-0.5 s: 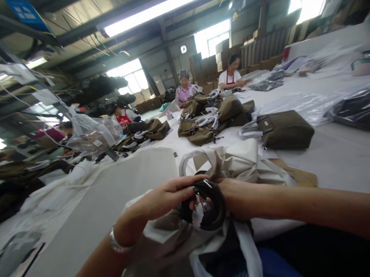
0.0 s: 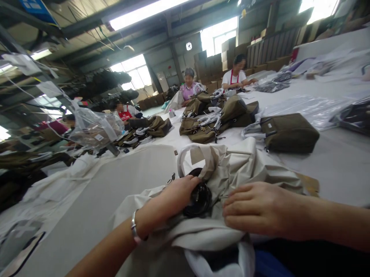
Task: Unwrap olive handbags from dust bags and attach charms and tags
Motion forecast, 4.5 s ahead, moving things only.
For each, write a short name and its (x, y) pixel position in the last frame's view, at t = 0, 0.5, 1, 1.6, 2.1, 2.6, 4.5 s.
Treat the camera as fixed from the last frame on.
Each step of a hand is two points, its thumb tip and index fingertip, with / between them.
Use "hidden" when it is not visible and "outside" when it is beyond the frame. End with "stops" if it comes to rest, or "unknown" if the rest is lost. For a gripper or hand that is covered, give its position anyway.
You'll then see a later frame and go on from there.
olive handbag with wrapped handles: (223, 260) (218, 227) (212, 229) (206, 239) (199, 230) (183, 237) (185, 224)
beige stuffing paper sheet: (208, 212) (194, 206) (186, 199) (185, 207) (171, 205) (179, 185) (201, 195)
coiled black strap: (198, 198) (193, 174) (189, 176) (191, 174) (193, 172) hidden hidden
right hand: (238, 220)/(226, 226) (209, 176)/(196, 174) (209, 178)/(207, 177) (193, 224)/(170, 207) (183, 203)/(167, 185) (178, 203)/(170, 183) (204, 234)/(195, 236)

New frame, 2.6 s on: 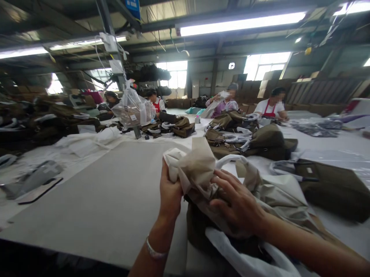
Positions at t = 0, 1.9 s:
olive handbag with wrapped handles: (225, 242) (208, 230)
beige stuffing paper sheet: (211, 189) (236, 209)
left hand: (188, 172)/(173, 154) (195, 229)/(202, 233)
right hand: (212, 206)/(209, 183) (223, 252)/(210, 248)

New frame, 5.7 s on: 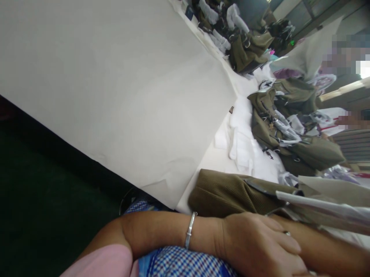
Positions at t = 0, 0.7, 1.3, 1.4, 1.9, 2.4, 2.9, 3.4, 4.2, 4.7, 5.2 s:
olive handbag with wrapped handles: (243, 199) (285, 229) (283, 253) (274, 247) outside outside outside outside (292, 251) (287, 244) (283, 246)
beige stuffing paper sheet: (330, 196) (330, 196) (309, 234) (311, 235) (324, 249) (348, 273) (318, 226) (369, 261) (252, 209) (248, 186) (248, 192)
left hand: outside/(275, 270) (301, 215)/(290, 207) (368, 263)/outside (345, 269)/outside outside unknown

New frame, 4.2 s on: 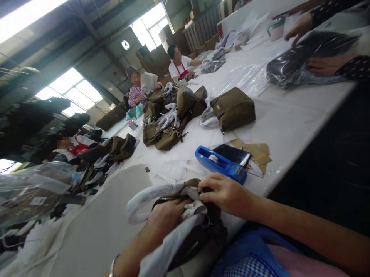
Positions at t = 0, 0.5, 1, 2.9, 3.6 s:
olive handbag with wrapped handles: (188, 227) (186, 225) (187, 230) (195, 225) (184, 260)
beige stuffing paper sheet: (195, 205) (181, 199) (180, 205) hidden hidden
left hand: (182, 216)/(196, 208) (178, 204)/(184, 191) (179, 213)/(180, 191) (211, 214)/(210, 206) (209, 213)/(210, 211)
right hand: (205, 199)/(199, 201) (202, 190)/(197, 186) (202, 199)/(197, 200) (224, 210)/(216, 194) (210, 201)/(202, 193)

